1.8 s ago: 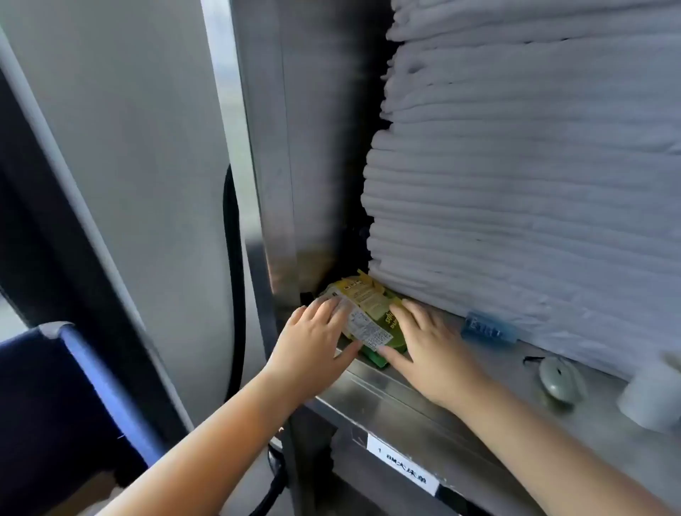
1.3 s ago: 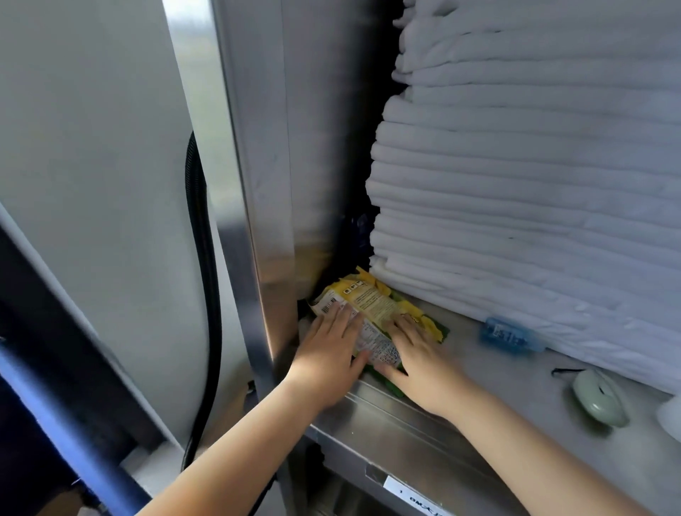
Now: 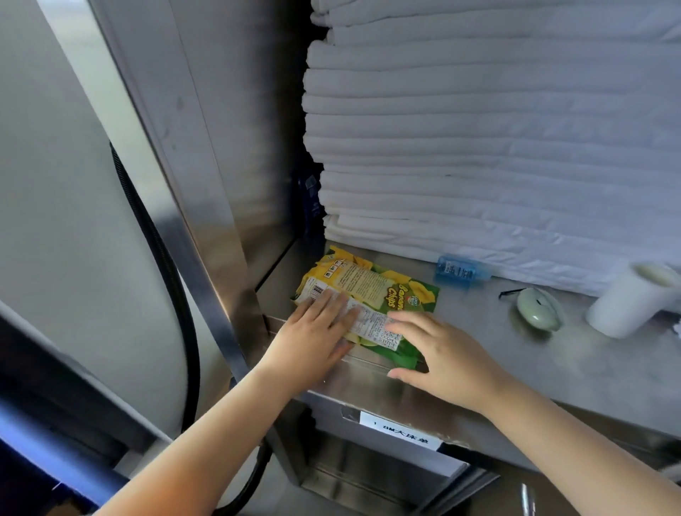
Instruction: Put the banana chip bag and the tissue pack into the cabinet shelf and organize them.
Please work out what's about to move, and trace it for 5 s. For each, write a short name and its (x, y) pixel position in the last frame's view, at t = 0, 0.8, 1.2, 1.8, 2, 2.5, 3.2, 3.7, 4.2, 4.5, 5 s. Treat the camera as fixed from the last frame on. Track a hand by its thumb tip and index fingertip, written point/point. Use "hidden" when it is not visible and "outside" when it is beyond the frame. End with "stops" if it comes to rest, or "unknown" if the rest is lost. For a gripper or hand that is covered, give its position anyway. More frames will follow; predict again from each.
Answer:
green and yellow banana chip bag: (366, 304) (375, 295) (382, 281) (380, 277) (379, 273) (368, 302) (337, 303) (326, 287) (332, 289) stops
left hand: (350, 346)/(352, 307) (338, 295)/(361, 276) (352, 282)/(377, 252) (351, 269)/(376, 234) (372, 288)/(377, 241) (364, 313)/(365, 281) (360, 337)/(357, 298) (341, 305)/(334, 277) (325, 273)/(308, 249) (318, 220)/(301, 195) (321, 215)/(312, 193)
right hand: (386, 370)/(383, 324) (443, 284)/(441, 280) (460, 252)/(442, 246) (449, 242)/(436, 228) (406, 289)/(405, 249) (384, 318)/(381, 286) (371, 297)/(358, 275) (352, 303)/(350, 274) (351, 298)/(356, 264) (351, 291)/(352, 260) (352, 287)/(352, 260)

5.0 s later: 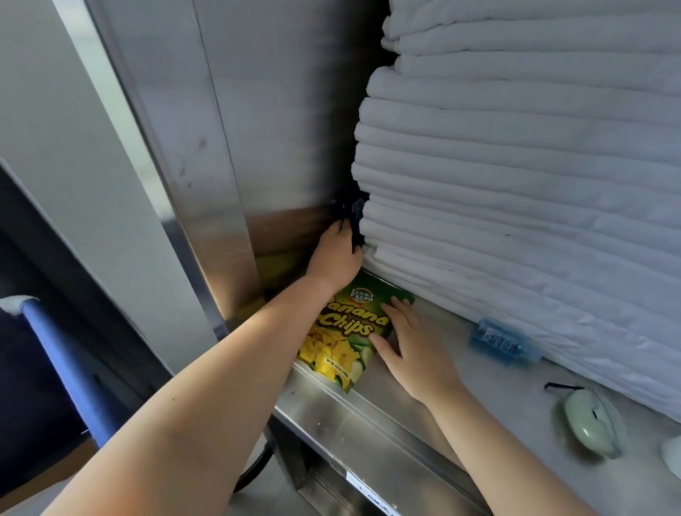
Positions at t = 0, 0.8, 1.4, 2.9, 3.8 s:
blue Deeyeo tissue pack: (353, 213) (346, 247) (353, 247) (334, 324) (376, 341)
left hand: (358, 244)/(354, 218) (349, 286)/(338, 243) (342, 264)/(347, 228) (351, 400)/(373, 379) (350, 394)/(346, 350)
right hand: (371, 331)/(380, 299) (373, 330)/(381, 303) (373, 329)/(380, 303) (372, 334)/(378, 305) (360, 381)/(387, 321)

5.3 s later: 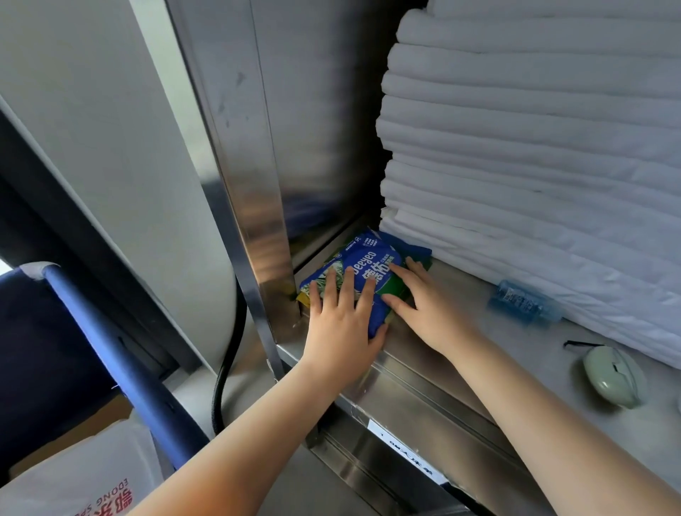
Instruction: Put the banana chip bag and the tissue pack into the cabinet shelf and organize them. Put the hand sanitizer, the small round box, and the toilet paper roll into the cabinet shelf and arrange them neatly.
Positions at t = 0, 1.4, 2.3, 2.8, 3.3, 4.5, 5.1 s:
green and yellow banana chip bag: (309, 299) (380, 286) stops
blue Deeyeo tissue pack: (363, 273) (349, 256) (343, 265) stops
blue hand sanitizer bottle: (526, 302) (526, 302) (518, 303) (514, 309) (500, 312) (515, 308) (505, 313)
left hand: (384, 320)/(368, 273) (374, 293)/(359, 246) (447, 318)/(447, 283) stops
right hand: (382, 292)/(390, 260) (395, 298)/(398, 260) (537, 332)/(537, 303) (519, 331)/(522, 305) (519, 324)/(512, 286) (515, 312)/(524, 292) (497, 321)/(504, 304)

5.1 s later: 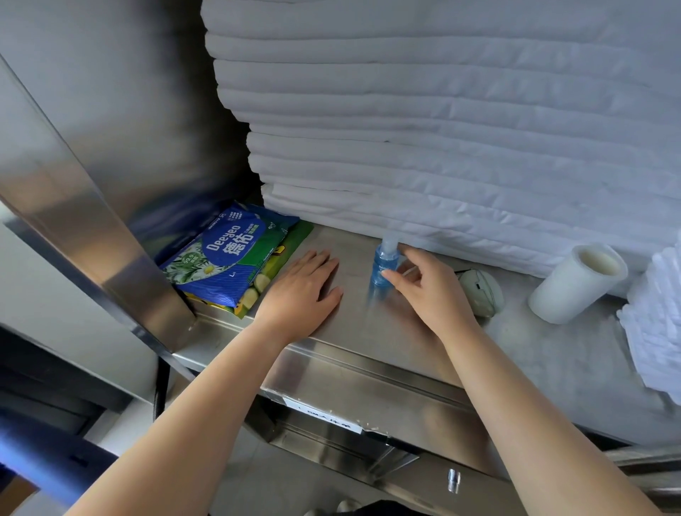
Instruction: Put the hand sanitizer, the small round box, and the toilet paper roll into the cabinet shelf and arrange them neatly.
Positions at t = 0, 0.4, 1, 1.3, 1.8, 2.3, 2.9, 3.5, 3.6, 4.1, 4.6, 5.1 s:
blue hand sanitizer bottle: (386, 262) (382, 260) (313, 223) (311, 227) (304, 220) (319, 222) stops
small pale green round box with clip: (482, 293) (482, 293) (482, 293) (482, 293) (482, 293) (482, 293) (482, 293) (482, 293) (478, 292) (458, 292) (408, 274) (351, 259)
right hand: (382, 271)/(386, 255) (383, 282)/(397, 281) (318, 232)/(322, 234) (313, 233)/(312, 217) (304, 229)/(309, 224) (322, 229)/(320, 219) (317, 235)/(324, 238) (375, 258)/(380, 243) (428, 283)/(438, 255) (448, 314)/(471, 289) (404, 295)/(412, 252) (348, 276)/(352, 234)

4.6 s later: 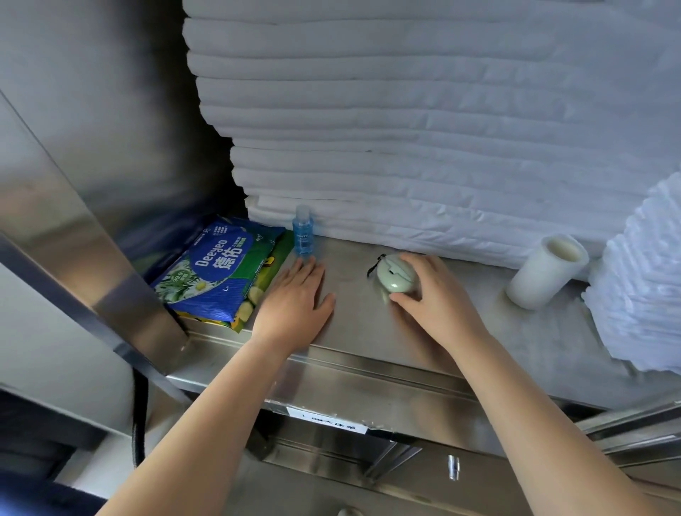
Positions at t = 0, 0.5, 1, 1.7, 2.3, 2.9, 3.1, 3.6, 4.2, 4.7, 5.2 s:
small pale green round box with clip: (397, 275) (342, 264) (385, 237) (367, 267) (330, 244) stops
white toilet paper roll: (547, 272) (547, 272) (547, 272) (547, 272) (547, 272) (547, 272) (547, 272) (545, 266) (440, 270) (435, 270) (402, 241)
left hand: (333, 286)/(321, 252) (334, 291)/(323, 254) (334, 290)/(331, 258) (333, 292)/(347, 264) (341, 288)/(322, 242) (327, 262)/(297, 216) (332, 260)/(298, 217) (333, 271)/(298, 222) (426, 289)/(396, 231) (433, 281)/(428, 249) (404, 289)/(386, 237)
right hand: (395, 295)/(399, 254) (341, 281)/(342, 240) (381, 249)/(381, 210) (383, 285)/(383, 259) (344, 258)/(349, 237) (472, 290)/(495, 285) (519, 299)/(557, 297) (514, 275)/(560, 270) (421, 295)/(433, 250) (419, 294)/(429, 253) (399, 268)/(409, 250)

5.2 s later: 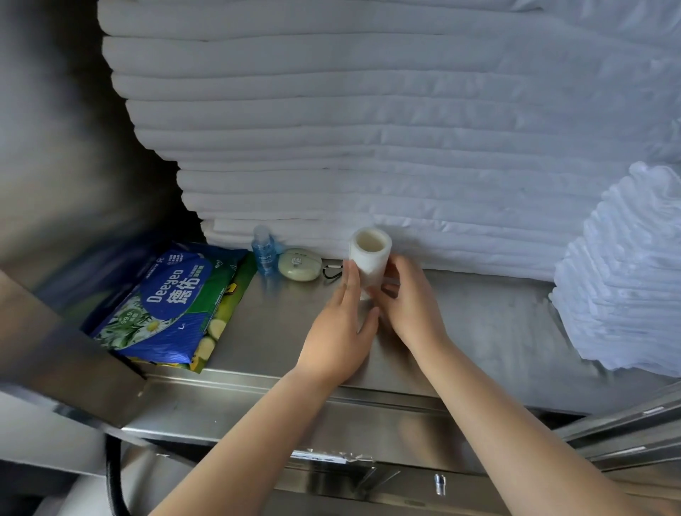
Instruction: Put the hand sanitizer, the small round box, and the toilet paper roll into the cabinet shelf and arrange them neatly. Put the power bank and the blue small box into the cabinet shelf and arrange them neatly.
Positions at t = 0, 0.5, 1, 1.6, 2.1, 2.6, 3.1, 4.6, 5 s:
white toilet paper roll: (369, 257) (353, 252) (349, 259) (349, 259) hidden hidden hidden hidden hidden
left hand: (374, 308)/(351, 256) (369, 314)/(343, 260) (350, 329)/(332, 289) (421, 476)/(405, 416) unknown
right hand: (368, 286)/(377, 266) (352, 280)/(362, 261) (378, 326)/(385, 294) (448, 494)/(454, 432) unknown

